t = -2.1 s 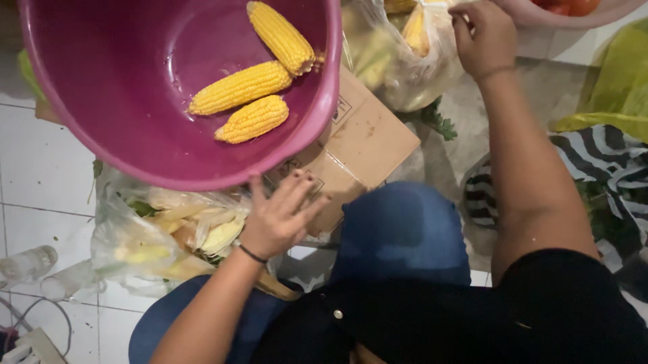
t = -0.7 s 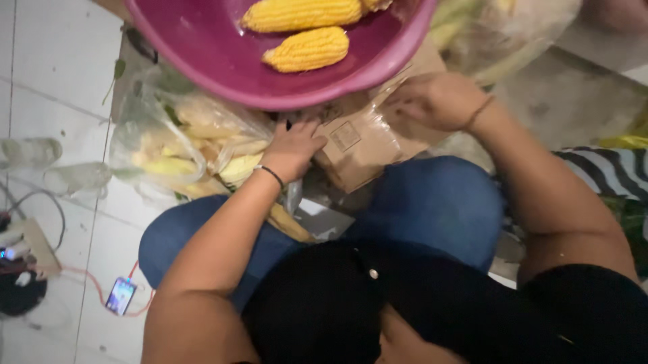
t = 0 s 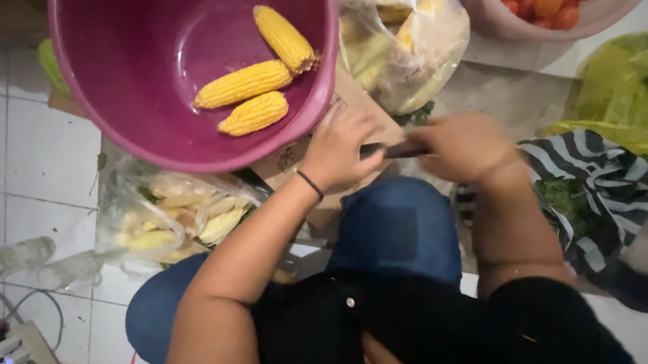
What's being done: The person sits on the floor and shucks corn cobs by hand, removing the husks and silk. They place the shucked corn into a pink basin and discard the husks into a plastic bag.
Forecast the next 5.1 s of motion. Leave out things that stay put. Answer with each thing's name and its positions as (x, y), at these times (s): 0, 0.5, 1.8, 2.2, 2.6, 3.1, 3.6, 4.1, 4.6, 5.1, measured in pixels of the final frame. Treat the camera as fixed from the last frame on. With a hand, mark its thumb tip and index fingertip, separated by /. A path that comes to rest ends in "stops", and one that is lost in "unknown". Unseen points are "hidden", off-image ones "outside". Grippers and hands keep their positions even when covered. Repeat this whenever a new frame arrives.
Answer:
wooden-handled knife: (385, 152) (491, 72) (395, 48) (393, 52) (391, 53) (427, 109) (377, 139) stops
large clear bag of corn: (403, 53) (407, 48) (410, 55) (407, 57) (416, 60) (427, 64) (433, 35) (418, 35) (397, 72) (397, 72)
left hand: (373, 147)/(375, 121) (403, 30)/(418, 8) (383, 21)/(380, 26) (381, 20)/(378, 24) unknown
right hand: (427, 160)/(421, 143) (485, 118)/(483, 101) (390, 62)/(377, 59) (395, 57)/(379, 54) (393, 52)/(375, 67) (422, 133)/(425, 124) (415, 114)/(422, 99) outside unknown

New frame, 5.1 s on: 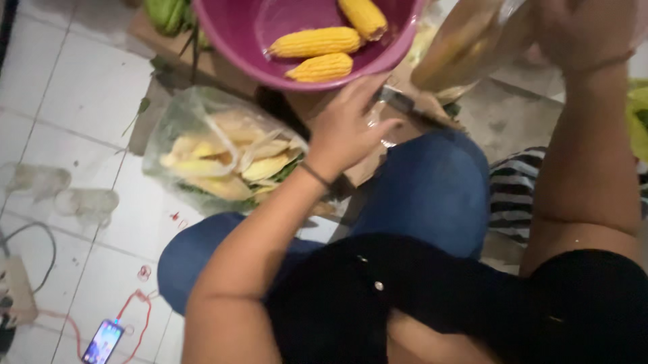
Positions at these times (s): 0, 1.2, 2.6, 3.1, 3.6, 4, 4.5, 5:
small clear pack of corn: (466, 49) (357, 145) (341, 150) (337, 152) (352, 147) (348, 142) (364, 142) (343, 146)
long yellow corn cob: hidden hidden (352, 154) (346, 157) (363, 147) (363, 141) (410, 112) (350, 109)
pale corn husk: hidden hidden hidden hidden (363, 147) (363, 141) (410, 112) (350, 109)
left hand: (398, 126)/(383, 74) (361, 130)/(345, 109) (348, 114)/(329, 96) (340, 111)/(329, 100) (337, 105)/(329, 101) (347, 115)/(340, 122) (351, 112)/(339, 110) (340, 135)/(331, 117)
right hand: (553, 3)/(550, 6) (364, 131)/(383, 93) (359, 131)/(356, 111) (346, 144)/(346, 138) (385, 147)/(390, 150) (355, 117)/(375, 107) (414, 112)/(435, 77) (337, 113)/(356, 59)

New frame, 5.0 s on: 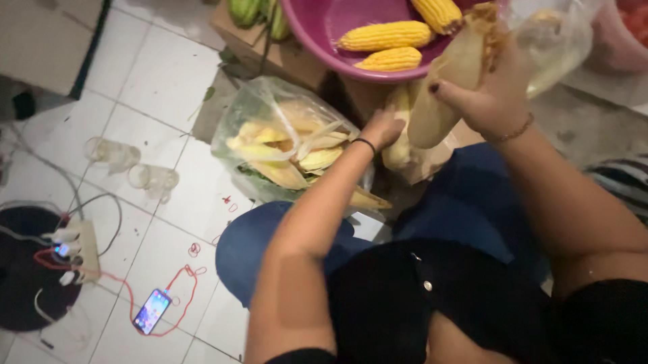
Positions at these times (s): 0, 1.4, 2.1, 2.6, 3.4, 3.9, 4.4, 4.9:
small clear pack of corn: (410, 131) (402, 112) stops
long yellow corn cob: (454, 81) (309, 126) (256, 107) (228, 124) (288, 127) (290, 129) (287, 102) (274, 105)
pale corn husk: (454, 81) (313, 104) (303, 137) (300, 152) (281, 88) (296, 84) (302, 81) (304, 108)
left hand: (405, 122)/(397, 104) (313, 123)/(290, 110) (254, 100)/(255, 95) (184, 108)/(194, 103) (259, 101)/(263, 80) (280, 113)/(281, 87) (304, 108)/(271, 94) (250, 100)/(250, 87)
right hand: (439, 84)/(470, 29) (305, 66)/(298, 77) (317, 73)/(306, 92) (309, 158)/(313, 164) (258, 105)/(245, 80) (278, 61)/(272, 88) (310, 46)/(300, 66) (325, 44)/(314, 71)

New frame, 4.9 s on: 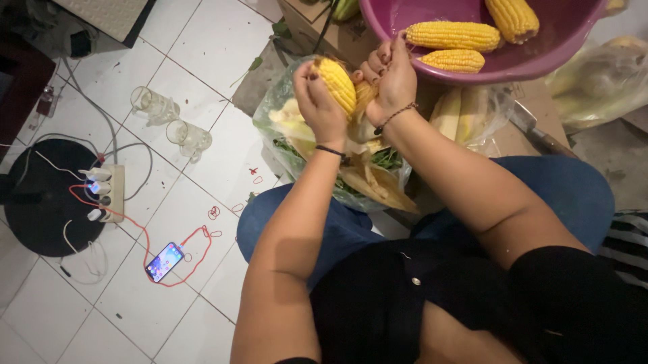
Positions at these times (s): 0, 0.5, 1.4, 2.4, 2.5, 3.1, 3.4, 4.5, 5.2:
long yellow corn cob: (336, 87) (305, 91) (310, 84) (295, 86) (299, 88) (299, 82) (292, 84) (254, 76) (302, 70)
pale corn husk: (366, 96) (355, 127) (361, 150) (349, 151) (350, 151) (357, 156) (347, 153) (352, 140) (373, 142)
left hand: (316, 77)/(316, 65) (288, 54)/(287, 52) (288, 54)/(287, 45) (284, 62)/(287, 59) (285, 64)/(293, 63) (279, 65)/(292, 52) (279, 60)/(264, 54) (234, 64)/(237, 60) (289, 57)/(293, 54)
right hand: (403, 36)/(386, 61) (380, 60)/(378, 93) (337, 140)/(323, 89) (327, 132)/(321, 117) (327, 133)/(321, 119) (322, 129)/(318, 119) (317, 124)/(318, 112) (333, 130)/(345, 117) (334, 118)/(328, 70)

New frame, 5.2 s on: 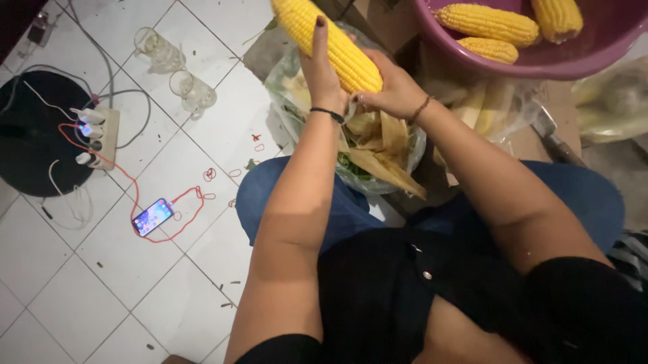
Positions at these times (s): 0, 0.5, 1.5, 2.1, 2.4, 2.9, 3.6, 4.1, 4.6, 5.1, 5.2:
long yellow corn cob: (330, 43) (357, 84) (374, 69) (371, 85) (354, 71) (378, 83) (354, 68) (366, 70) (341, 69) (372, 51) (391, 49)
left hand: (319, 27)/(322, 25) (293, 15)/(310, 37) (364, 44)/(375, 43) (356, 50)/(360, 55) (330, 35)/(357, 38) (365, 47)/(380, 45) (334, 27)/(361, 28) (356, 31)/(372, 38) (308, 32)/(341, 30) (347, 71)/(345, 73) (351, 100)/(348, 75)
right hand: (356, 100)/(358, 47) (395, 122)/(382, 97) (393, 91)/(385, 72) (381, 23)/(385, 26) (371, 78)/(372, 76) (376, 34)/(375, 7) (363, 133)/(360, 113) (377, 51)/(381, 54) (366, 94)/(361, 77) (397, 86)/(371, 85) (423, 73)/(383, 80)

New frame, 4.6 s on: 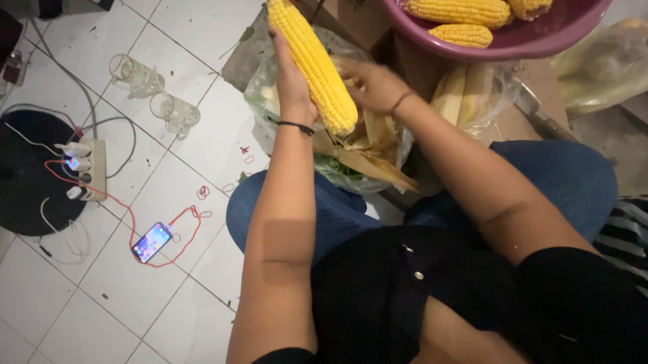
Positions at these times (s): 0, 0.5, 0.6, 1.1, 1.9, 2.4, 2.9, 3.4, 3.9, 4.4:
long yellow corn cob: (313, 67) (341, 46) (360, 42) (300, 44) (281, 53) (249, 37) (355, 65) outside outside outside
left hand: (272, 34)/(308, 27) (322, 68)/(320, 70) (329, 97)/(323, 72) (279, 20)/(284, 14) (254, 34)/(261, 25) (234, 20)/(234, 14) outside/(261, 5) (285, 19)/outside (301, 14)/outside (319, 5)/outside
right hand: (341, 90)/(335, 73) (370, 80)/(345, 80) (395, 64)/(356, 75) (344, 86)/(344, 99) (345, 79)/(345, 93) (345, 108)/(347, 100) (388, 100)/(381, 72) outside outside outside

